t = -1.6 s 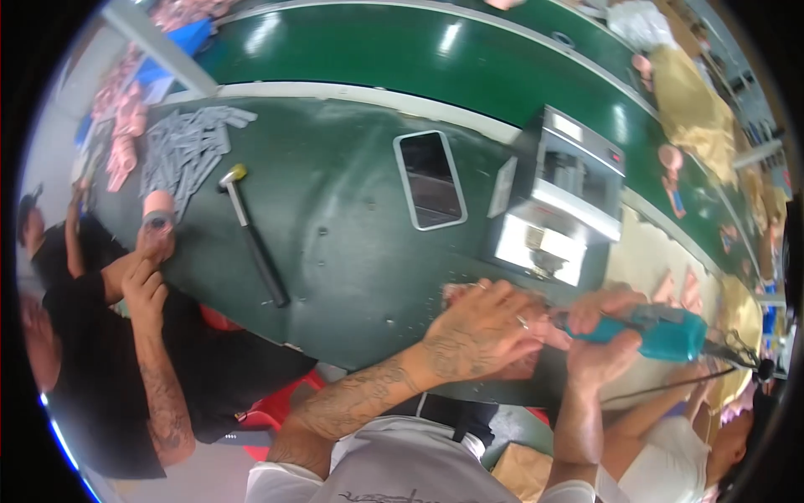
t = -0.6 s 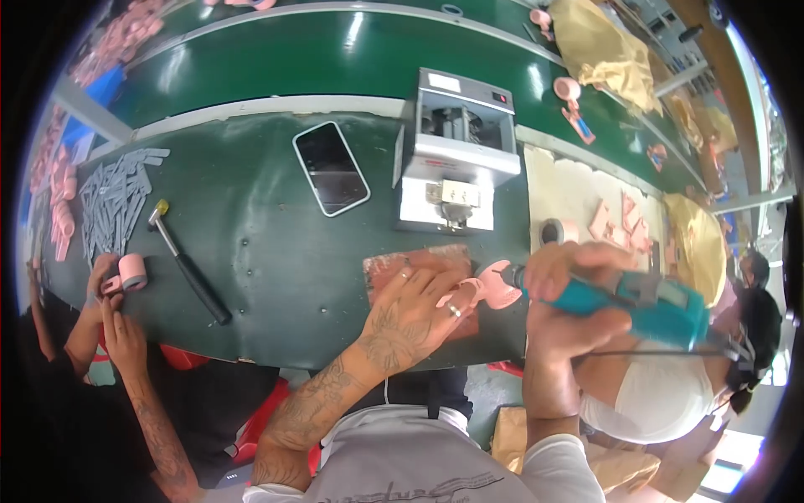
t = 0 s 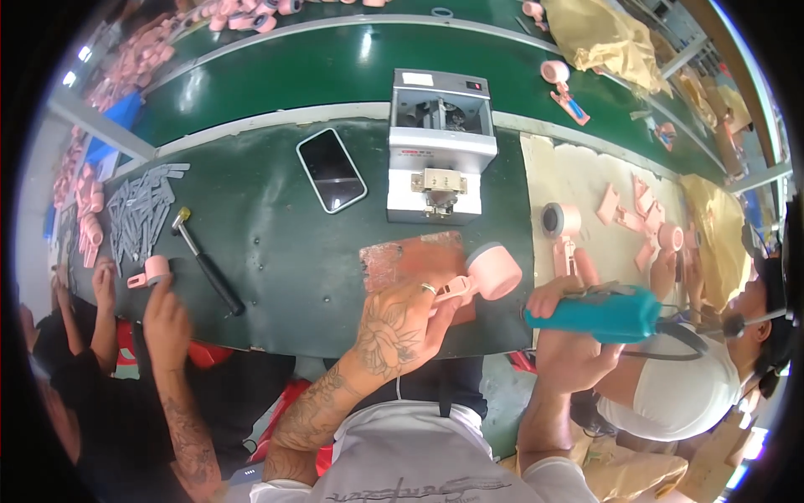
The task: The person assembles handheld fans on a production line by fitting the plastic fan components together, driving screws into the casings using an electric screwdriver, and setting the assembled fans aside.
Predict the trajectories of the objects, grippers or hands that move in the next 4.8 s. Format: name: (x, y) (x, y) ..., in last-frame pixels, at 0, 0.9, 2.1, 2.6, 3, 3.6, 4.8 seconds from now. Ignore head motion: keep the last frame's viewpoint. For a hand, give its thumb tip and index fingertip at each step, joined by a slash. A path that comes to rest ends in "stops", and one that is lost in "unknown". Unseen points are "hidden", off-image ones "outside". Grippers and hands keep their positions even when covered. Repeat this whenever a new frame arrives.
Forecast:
teal electric screwdriver: (601, 314) (538, 457) (613, 291) stops
pink handheld fan: (480, 277) (468, 328) (421, 302) (456, 317) (474, 336) (574, 390) (641, 224)
left hand: (455, 302)/(452, 281) (465, 349)/(456, 340) (430, 327)/(431, 293) (459, 352)/(452, 300) (476, 375)/(479, 320) (518, 442)/(542, 423) (441, 311)/(436, 305)
right hand: (641, 348)/(583, 254) (572, 445)/(540, 374) (489, 304)/(538, 258) (468, 359)/(494, 317) (505, 372)/(530, 336) (563, 434)/(555, 407) (628, 223)/(627, 219)

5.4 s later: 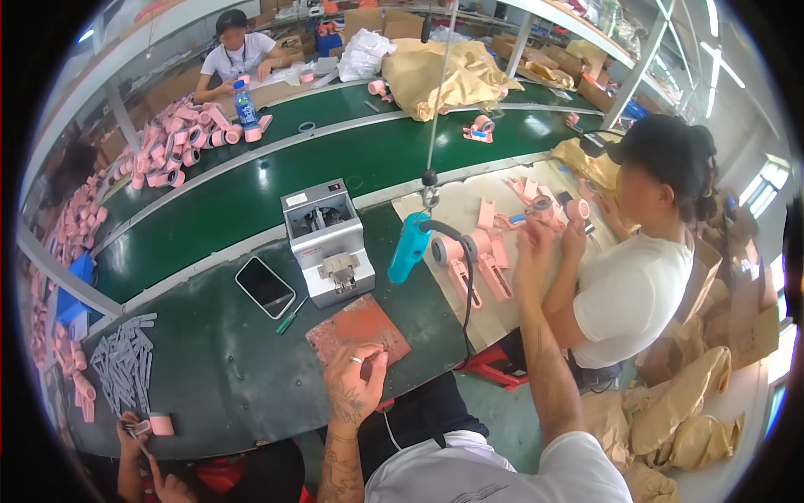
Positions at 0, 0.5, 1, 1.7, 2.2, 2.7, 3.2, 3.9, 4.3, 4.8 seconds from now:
teal electric screwdriver: (408, 248) (408, 248) (394, 200) (444, 259) (463, 296) (516, 299) (506, 301) (395, 302) (375, 294) (368, 292)
pink handheld fan: (454, 263) (454, 263) (454, 263) (454, 263) (454, 263) (454, 263) (454, 272) (404, 331) stops
left hand: (382, 356)/(378, 353) (381, 354)/(378, 352) (380, 354)/(375, 352) (404, 331)/(395, 315) (351, 247)/(342, 236) (464, 278)/(444, 273) (445, 292)/(432, 280) (400, 344)/(385, 326) (403, 345)/(387, 330) (403, 343)/(388, 333)
right hand: (519, 238)/(526, 225) (382, 305)/(426, 249) (360, 237)/(384, 201) (461, 276)/(438, 236) (513, 294)/(467, 263) (556, 310)/(509, 283) (511, 321)/(495, 289) (460, 309)/(418, 279) (440, 300)/(405, 274) (436, 298)/(401, 274)

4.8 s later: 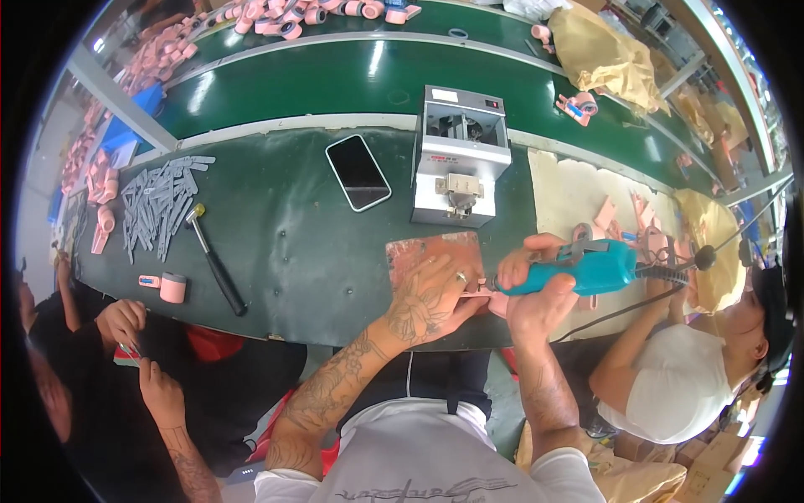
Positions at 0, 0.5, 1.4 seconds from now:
teal electric screwdriver: (573, 272) (572, 270) (540, 181)
pink handheld fan: (489, 298) (487, 298) (477, 271)
left hand: (478, 301)/(470, 284) (478, 302)/(468, 287) (473, 286)/(465, 255)
right hand: (569, 289)/(526, 236) (561, 286)/(523, 234) (516, 176)/(497, 162)

